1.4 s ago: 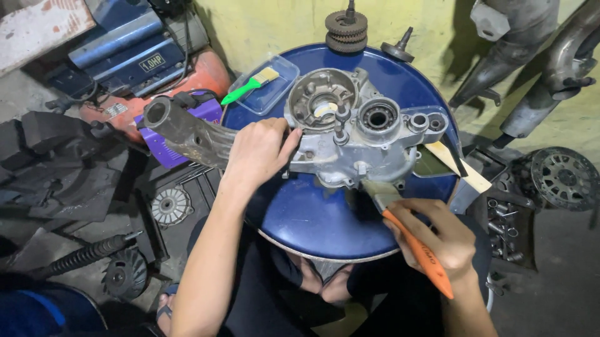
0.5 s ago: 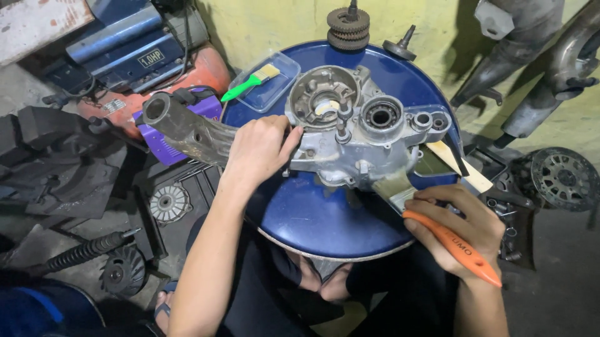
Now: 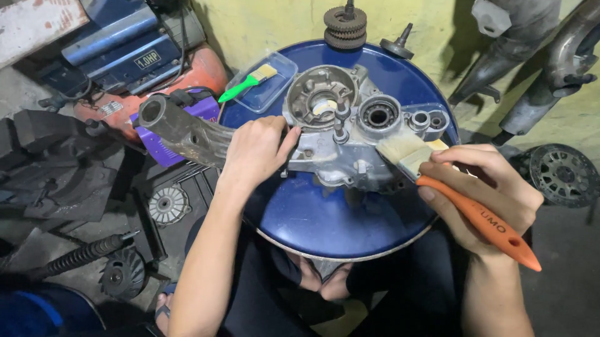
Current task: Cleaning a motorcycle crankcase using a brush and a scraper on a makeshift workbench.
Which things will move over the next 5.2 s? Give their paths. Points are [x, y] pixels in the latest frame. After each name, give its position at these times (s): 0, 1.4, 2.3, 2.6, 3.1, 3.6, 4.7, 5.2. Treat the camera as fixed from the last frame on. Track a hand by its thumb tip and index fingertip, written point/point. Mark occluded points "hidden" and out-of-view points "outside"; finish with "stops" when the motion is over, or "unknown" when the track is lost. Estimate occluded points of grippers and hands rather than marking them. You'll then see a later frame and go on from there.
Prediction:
orange-handled paintbrush: [451, 196] [432, 210] [407, 223] [403, 220] [363, 215] [368, 215] [431, 221] [442, 217]
right hand: [424, 181]/[427, 166] [408, 194]/[408, 185] [386, 206]/[387, 198] [383, 205]/[383, 192] [350, 204]/[345, 194] [357, 208]/[351, 193] [411, 205]/[413, 195] [415, 203]/[417, 193]

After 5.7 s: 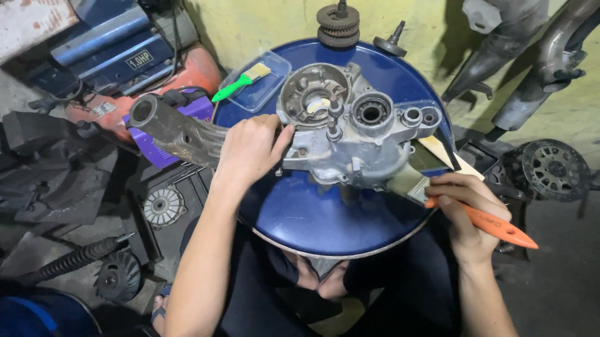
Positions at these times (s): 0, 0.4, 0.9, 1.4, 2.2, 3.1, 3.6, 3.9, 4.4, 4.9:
orange-handled paintbrush: [457, 210] [470, 180] [464, 188] [473, 152] [479, 155] [446, 186] [471, 150] [472, 177] [435, 197] [474, 165]
right hand: [443, 194]/[432, 189] [466, 177]/[458, 158] [457, 183]/[457, 183] [469, 144]/[467, 145] [470, 147]/[468, 148] [435, 180]/[434, 182] [462, 143]/[461, 141] [459, 171]/[462, 171] [412, 191]/[421, 182] [466, 156]/[465, 154]

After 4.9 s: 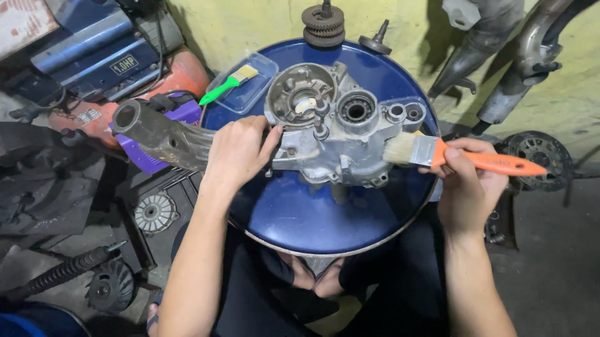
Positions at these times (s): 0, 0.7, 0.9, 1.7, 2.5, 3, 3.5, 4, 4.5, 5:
orange-handled paintbrush: [458, 158] [457, 173] [459, 157] [457, 174] [390, 225] [407, 208] [358, 242] [332, 214] [333, 232] [326, 215]
right hand: [450, 150]/[450, 148] [448, 165]/[452, 166] [454, 149]/[454, 147] [450, 165]/[452, 168] [375, 224]/[376, 217] [394, 208]/[398, 190] [360, 255]/[350, 229] [334, 218]/[315, 207] [333, 234]/[321, 221] [326, 211]/[311, 202]

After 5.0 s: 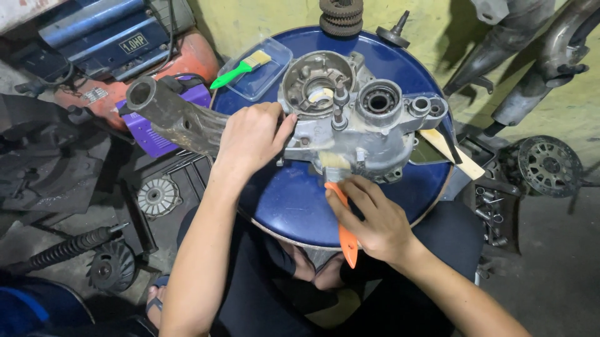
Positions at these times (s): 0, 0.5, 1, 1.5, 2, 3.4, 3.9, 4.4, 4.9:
orange-handled paintbrush: [340, 206] [335, 208] [350, 198] [442, 191] [367, 198] [434, 205] [416, 213] [404, 217] [419, 197]
right hand: [341, 202]/[326, 192] [336, 209]/[322, 200] [352, 206]/[332, 181] [429, 179]/[436, 167] [356, 186]/[350, 183] [423, 195]/[427, 194] [404, 202]/[406, 200] [393, 210]/[396, 210] [401, 182]/[402, 182]

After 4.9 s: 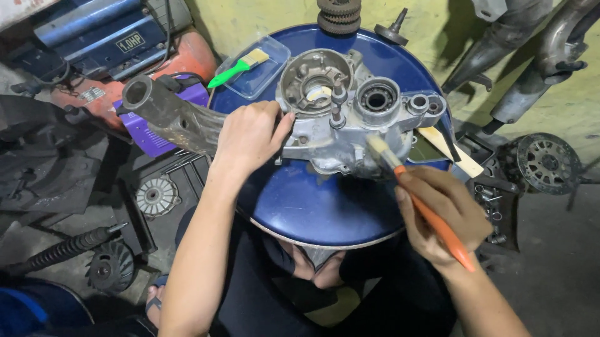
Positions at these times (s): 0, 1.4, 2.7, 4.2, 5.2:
orange-handled paintbrush: [416, 197] [375, 220] [401, 215] [411, 223] [389, 229]
right hand: [398, 182]/[399, 182] [369, 209]/[365, 210] [390, 209]/[384, 201] [409, 225]/[396, 211] [391, 229]/[377, 218]

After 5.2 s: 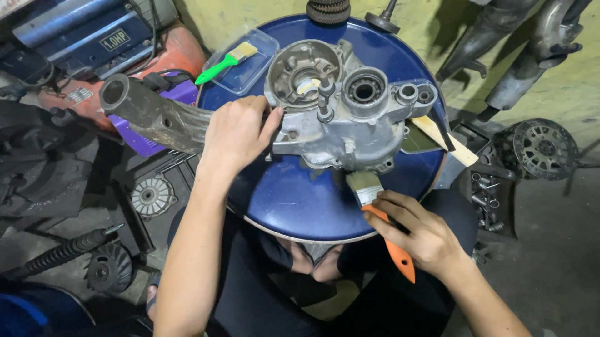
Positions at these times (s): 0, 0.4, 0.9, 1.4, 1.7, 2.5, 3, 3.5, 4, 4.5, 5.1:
orange-handled paintbrush: [381, 223] [384, 223] [390, 226] [391, 210] [396, 201] [388, 209] [393, 209] [385, 217] [393, 198] [378, 223] [395, 203]
right hand: [384, 222]/[369, 213] [385, 227]/[369, 215] [391, 230]/[375, 218] [395, 227]/[375, 206] [402, 216]/[379, 196] [389, 203]/[373, 196] [400, 208]/[380, 196] [387, 208]/[370, 199] [394, 193]/[378, 184] [382, 223]/[366, 210] [393, 198]/[382, 191]

